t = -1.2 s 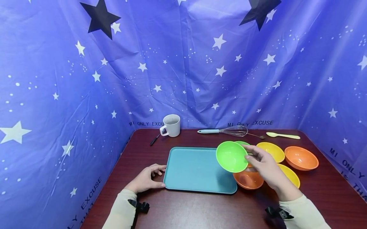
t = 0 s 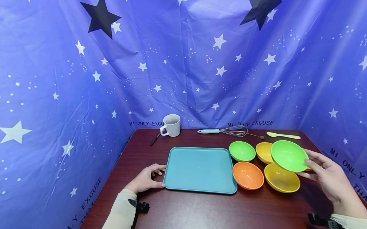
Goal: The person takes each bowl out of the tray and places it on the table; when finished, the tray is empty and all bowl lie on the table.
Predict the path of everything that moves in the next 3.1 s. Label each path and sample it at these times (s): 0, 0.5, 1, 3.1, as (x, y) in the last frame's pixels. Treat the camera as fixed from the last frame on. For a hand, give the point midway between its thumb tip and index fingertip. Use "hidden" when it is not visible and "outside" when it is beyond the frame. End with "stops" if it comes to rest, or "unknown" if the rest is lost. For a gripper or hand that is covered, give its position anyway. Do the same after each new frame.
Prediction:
green plastic bowl: (290, 156) (311, 164) (320, 173) hidden
right hand: (308, 156) (331, 165) (342, 175) unknown

